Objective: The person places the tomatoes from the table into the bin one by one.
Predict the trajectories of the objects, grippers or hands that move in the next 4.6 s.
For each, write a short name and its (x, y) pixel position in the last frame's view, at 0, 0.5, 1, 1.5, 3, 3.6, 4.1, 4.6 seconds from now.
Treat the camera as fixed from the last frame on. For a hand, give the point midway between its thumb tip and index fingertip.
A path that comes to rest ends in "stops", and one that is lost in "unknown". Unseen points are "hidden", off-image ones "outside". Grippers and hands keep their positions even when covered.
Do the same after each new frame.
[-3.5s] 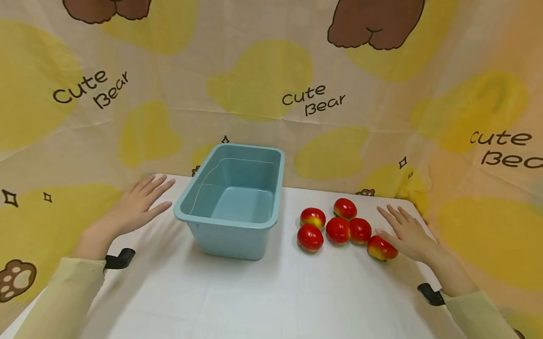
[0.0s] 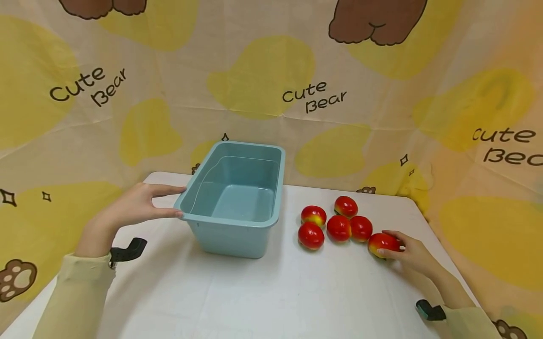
red and yellow tomato: (384, 246) (384, 246) (385, 244) (387, 239) (368, 209) (354, 195) (344, 188) (333, 181)
right hand: (378, 241) (378, 242) (380, 239) (382, 236) (364, 207) (348, 193) (339, 188) (327, 180)

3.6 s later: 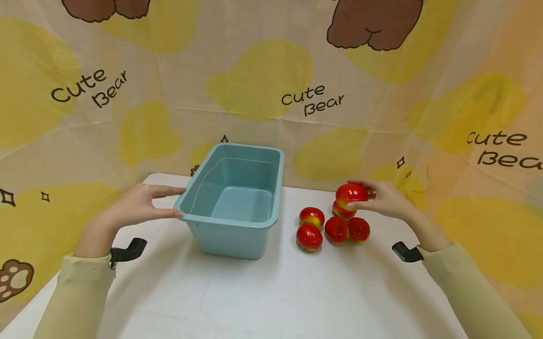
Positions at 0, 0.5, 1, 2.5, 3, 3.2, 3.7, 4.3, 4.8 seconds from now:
red and yellow tomato: (351, 196) (342, 189) (331, 182) (289, 157) (272, 154) (267, 154) (255, 154) (240, 158) hidden
right hand: (346, 194) (337, 189) (325, 181) (283, 155) (266, 151) (261, 151) (247, 151) (232, 154) (238, 156)

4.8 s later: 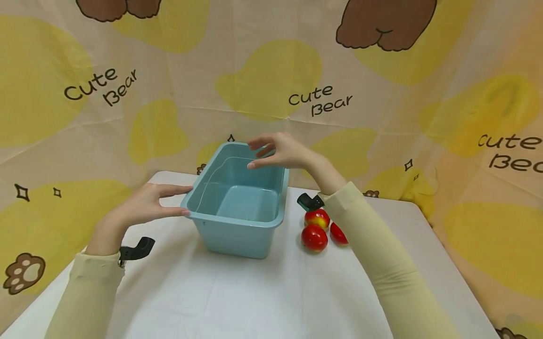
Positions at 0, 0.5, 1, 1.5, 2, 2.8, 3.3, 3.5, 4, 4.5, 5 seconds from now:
right hand: (245, 156) (263, 163) (281, 170) (303, 176) (322, 184) (349, 199) (363, 207) (366, 211) (372, 218) (373, 225) (369, 228)

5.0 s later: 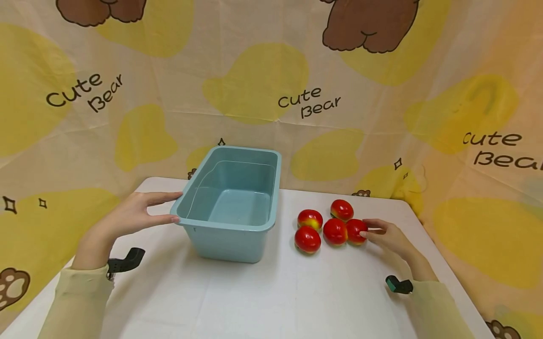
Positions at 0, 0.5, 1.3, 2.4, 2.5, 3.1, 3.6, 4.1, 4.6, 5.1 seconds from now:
red and yellow tomato: (357, 232) (356, 231) (359, 231) (360, 218) (359, 216) (349, 205) (339, 194) (329, 188) (320, 180) (308, 172)
right hand: (360, 228) (356, 229) (360, 229) (361, 215) (359, 213) (351, 203) (340, 192) (331, 186) (322, 179) (310, 171)

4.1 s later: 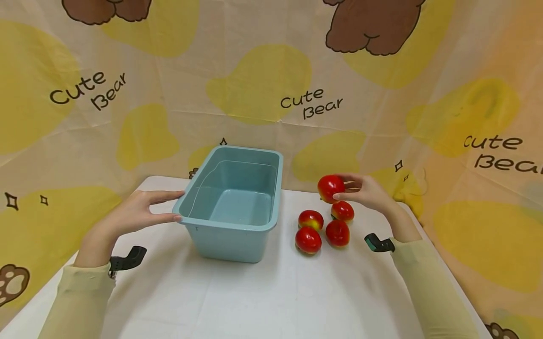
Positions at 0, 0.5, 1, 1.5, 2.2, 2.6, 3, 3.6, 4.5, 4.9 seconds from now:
red and yellow tomato: (331, 188) (322, 181) (311, 173) (295, 169) (274, 164) (264, 161) (255, 158) (244, 157) (264, 199) (264, 199)
right hand: (333, 187) (323, 179) (312, 172) (296, 167) (274, 161) (263, 157) (255, 154) (245, 152) (269, 161) (286, 168)

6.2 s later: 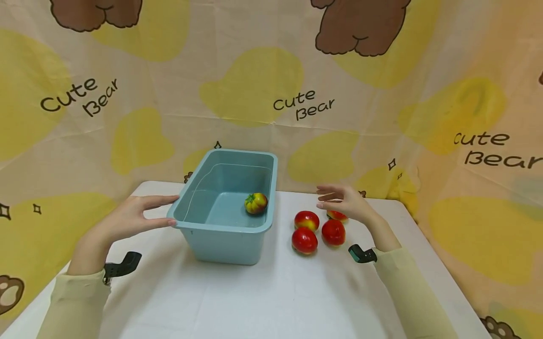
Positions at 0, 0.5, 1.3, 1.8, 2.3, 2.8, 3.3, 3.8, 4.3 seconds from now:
red and yellow tomato: (333, 233) (333, 233) (333, 233) (333, 233) (332, 233) (331, 233) (333, 228) (332, 219) (326, 208)
right hand: (314, 197) (326, 207) (340, 221) (336, 227) (333, 229) (333, 229) (335, 224) (333, 216) (327, 205)

